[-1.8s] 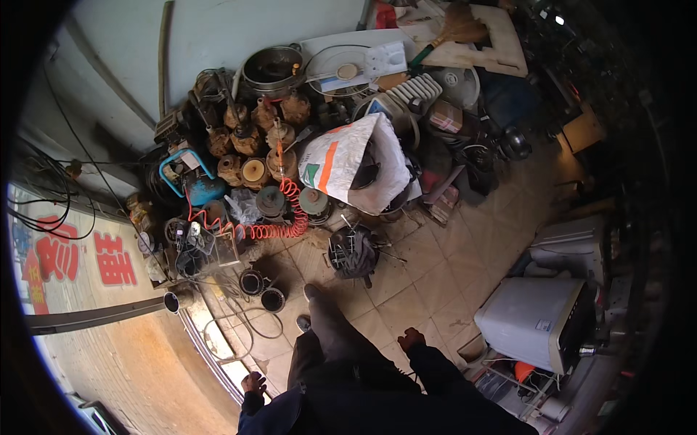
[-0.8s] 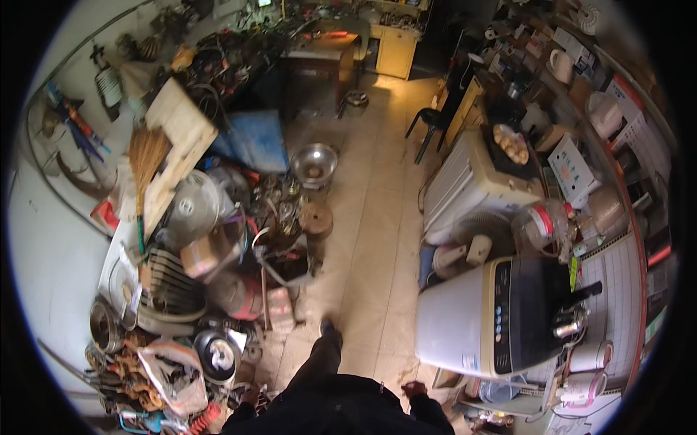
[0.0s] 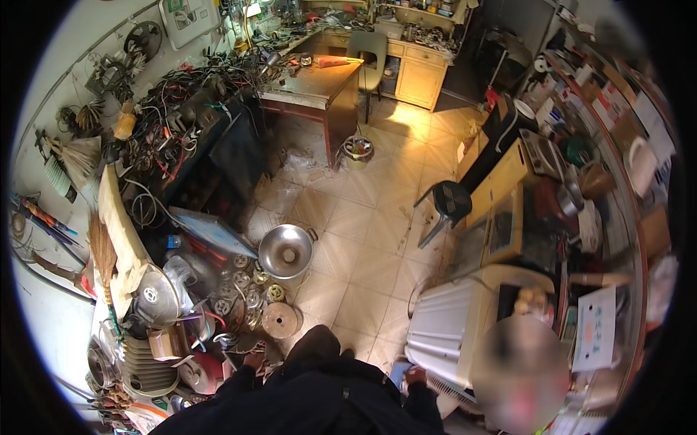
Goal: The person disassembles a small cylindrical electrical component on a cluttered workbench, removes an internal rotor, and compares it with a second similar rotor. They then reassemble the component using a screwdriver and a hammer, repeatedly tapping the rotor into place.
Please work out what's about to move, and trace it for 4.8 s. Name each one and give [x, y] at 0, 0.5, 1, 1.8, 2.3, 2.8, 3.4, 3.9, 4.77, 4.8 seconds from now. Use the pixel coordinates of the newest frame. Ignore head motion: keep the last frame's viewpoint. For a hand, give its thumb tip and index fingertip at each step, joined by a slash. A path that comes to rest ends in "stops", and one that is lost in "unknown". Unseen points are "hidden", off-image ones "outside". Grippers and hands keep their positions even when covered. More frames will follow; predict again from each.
red angle grinder motor housing with cord: [331, 62] [331, 62] [331, 62] [331, 62] [330, 62] [327, 59] [326, 61] [323, 62] [337, 31] [336, 28]
left hand: [265, 356]/[268, 359] [313, 257]/[315, 262] [353, 185]/[354, 191] [354, 86]/[353, 90] [335, 75]/[328, 82] [339, 70]/[332, 80] [340, 70]/[334, 79] [327, 75]/[326, 80] [337, 47]/[335, 48] [337, 46]/[335, 48]
right hand: [399, 373]/[405, 376] [437, 294]/[439, 298] [456, 202]/[457, 204] [445, 107]/[446, 109] [413, 77]/[412, 76] [372, 64]/[372, 65] [328, 65]/[326, 68] [323, 67]/[320, 70] [332, 40]/[327, 43] [334, 39]/[328, 42]

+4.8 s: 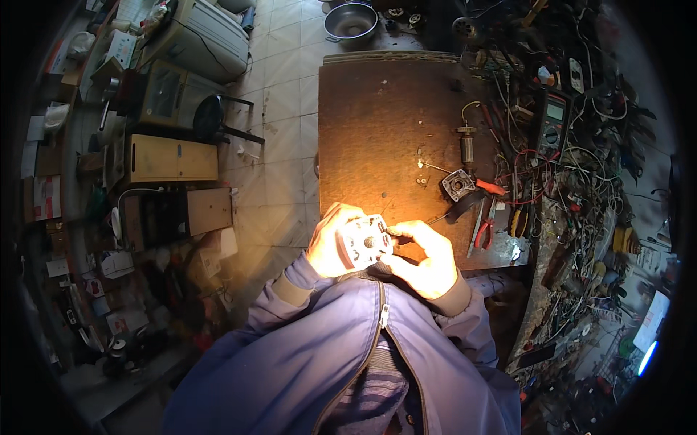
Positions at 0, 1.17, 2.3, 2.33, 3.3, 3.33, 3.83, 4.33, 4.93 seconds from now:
red angle grinder motor housing with cord: [346, 246] [378, 249] [379, 232] [378, 230] [378, 217] [378, 218] [378, 218] [375, 217] [374, 213]
rotor with square metal end plate: [368, 238] [397, 248] [386, 226] [385, 224] [385, 208] [385, 209] [390, 213] [388, 210] [384, 206]
black-handled flat screwdriver: [433, 219] [433, 219] [433, 219] [433, 219] [433, 219] [433, 219] [422, 221] [436, 236] [411, 261]
left hand: [374, 252]/[364, 219] [383, 257]/[386, 231] [383, 258]/[390, 233] [381, 255]/[388, 231] [379, 236]/[369, 205] [379, 237]/[369, 205] [385, 238]/[373, 210] [386, 231]/[372, 201] [383, 228]/[367, 193]
right hand: [383, 259]/[394, 231] [382, 259]/[406, 234] [411, 233]/[417, 218] [419, 235]/[424, 222] [451, 232]/[451, 214] [451, 230]/[451, 214] [441, 224]/[438, 215] [443, 263]/[447, 248] [415, 282]/[416, 269]

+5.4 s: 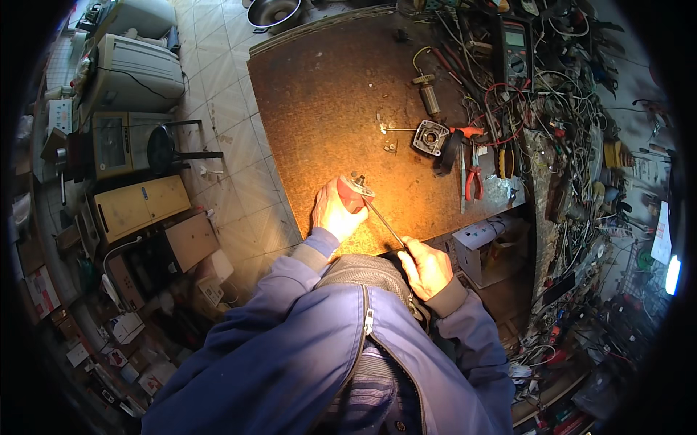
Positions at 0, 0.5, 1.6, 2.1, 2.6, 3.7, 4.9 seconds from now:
red angle grinder motor housing with cord: [348, 198] [347, 196] [350, 195] [349, 194] [349, 195] [338, 224] [374, 195]
rotor with square metal end plate: [358, 186] [358, 184] [359, 181] [359, 180] [372, 159] [417, 168] [423, 177]
black-handled flat screwdriver: [396, 236] [387, 236] [411, 186] stops
left hand: [363, 208]/[336, 180] [362, 208]/[335, 179] [365, 207]/[339, 179] [367, 208]/[340, 180] [365, 207]/[340, 183] [359, 236]/[338, 197] [380, 201]/[364, 174]
right hand: [405, 255]/[404, 240] [390, 256]/[390, 244] [383, 192]/[369, 160] [373, 189]/[347, 172] [394, 160]/[369, 136] [444, 191]/[437, 147] [445, 213]/[451, 169]

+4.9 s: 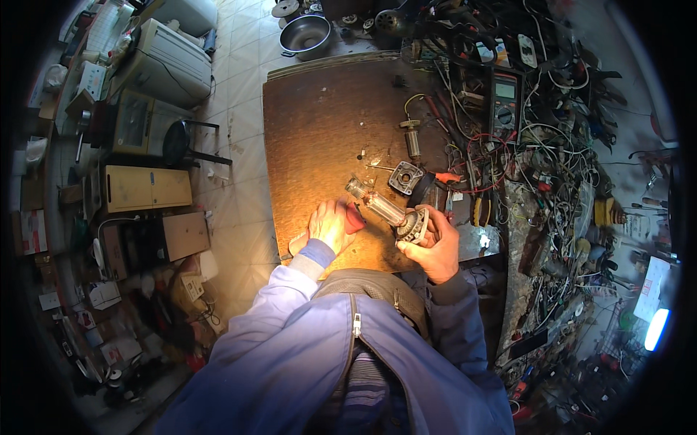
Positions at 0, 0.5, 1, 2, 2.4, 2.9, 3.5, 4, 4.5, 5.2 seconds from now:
red angle grinder motor housing with cord: [346, 221] [342, 221] [326, 228] stops
rotor with square metal end plate: [387, 210] [381, 206] [357, 216] [363, 244] [357, 254] [361, 250] [370, 255] [397, 246] [421, 235] [409, 244]
left hand: [355, 230]/[344, 202] [355, 229]/[341, 198] [362, 233]/[369, 211] [365, 264]/[374, 247] [336, 281]/[373, 233] [341, 275]/[372, 234] [359, 256]/[377, 241] [405, 256]/[411, 233] [430, 249]/[428, 230] [409, 259]/[408, 238]
right hand: [401, 245]/[416, 207] [393, 243]/[411, 204] [359, 260]/[389, 221] [349, 288]/[388, 263] [346, 290]/[388, 270] [352, 291]/[380, 272] [360, 293]/[383, 274] [381, 285]/[414, 255] [428, 264]/[444, 225] [420, 244]/[423, 228]

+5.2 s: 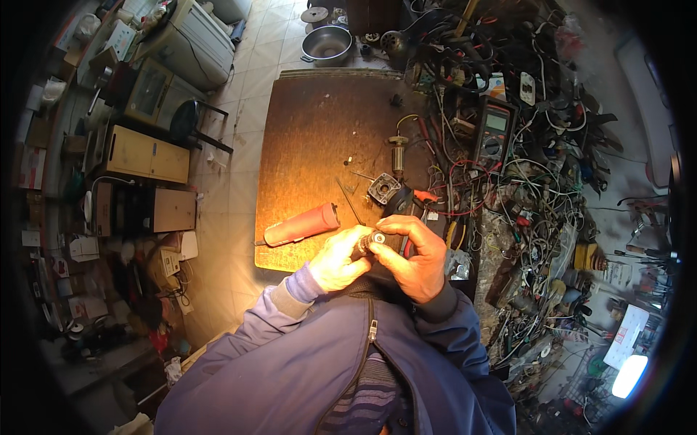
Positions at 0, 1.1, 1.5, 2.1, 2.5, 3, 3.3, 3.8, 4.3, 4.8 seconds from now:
rotor with square metal end plate: [370, 244] [335, 239] [354, 238] [388, 270] [439, 298] [459, 308] [469, 304] [482, 306] [480, 318] [473, 313]
black smartphone: [500, 374] [500, 374] [500, 374] [500, 374] [500, 374] [496, 376] [494, 374] [497, 399] hidden hidden
left hand: [370, 261]/[373, 241] [334, 219]/[342, 225] [358, 225]/[362, 230] [401, 258]/[401, 260] [448, 289]/[448, 292] [472, 295]/[469, 297] [484, 290]/[480, 292] [498, 292]/[493, 296] [493, 308]/[489, 305] [479, 319]/[475, 309]
right hand: [378, 242]/[383, 228] [425, 262]/[425, 259] [428, 271]/[428, 270] [418, 322]/[416, 321] [435, 350]/[433, 348] [492, 367]/[504, 379] [482, 363]/[499, 380] [486, 392]/[501, 403] [496, 379]/[505, 382] [518, 353]/[519, 351]

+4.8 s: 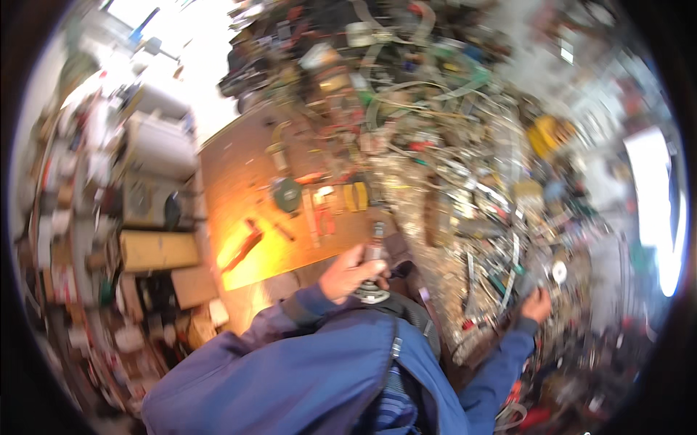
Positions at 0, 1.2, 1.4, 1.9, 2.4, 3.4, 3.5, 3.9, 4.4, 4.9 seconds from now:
red angle grinder motor housing with cord: [244, 246] [246, 251] [237, 238] [235, 167] [227, 169] stops
rotor with square metal end plate: [375, 261] [215, 295] [215, 299] [215, 272] [229, 243] [228, 241] [228, 242] [229, 246] [228, 249] [234, 262]
rotor with round beige fan: [279, 159] [279, 159] [279, 159] [279, 159] [279, 159] [247, 195] [247, 211] [249, 226] [249, 231] [250, 233]
left hand: [380, 264]/[383, 257] [219, 290]/[218, 290] [219, 295]/[218, 296] [218, 269]/[220, 267] [234, 242]/[233, 242] [226, 238]/[234, 236] [225, 238]/[234, 236] [227, 248]/[231, 239] [230, 253]/[227, 237] [241, 270]/[233, 251]
right hand: [535, 289]/[536, 286] [251, 246]/[244, 235] [252, 244]/[239, 227] [249, 167]/[241, 157] [253, 146]/[255, 133] [239, 205]/[243, 193] [240, 223]/[243, 213] [245, 237]/[245, 223] [256, 228]/[239, 229] [253, 229]/[246, 219]

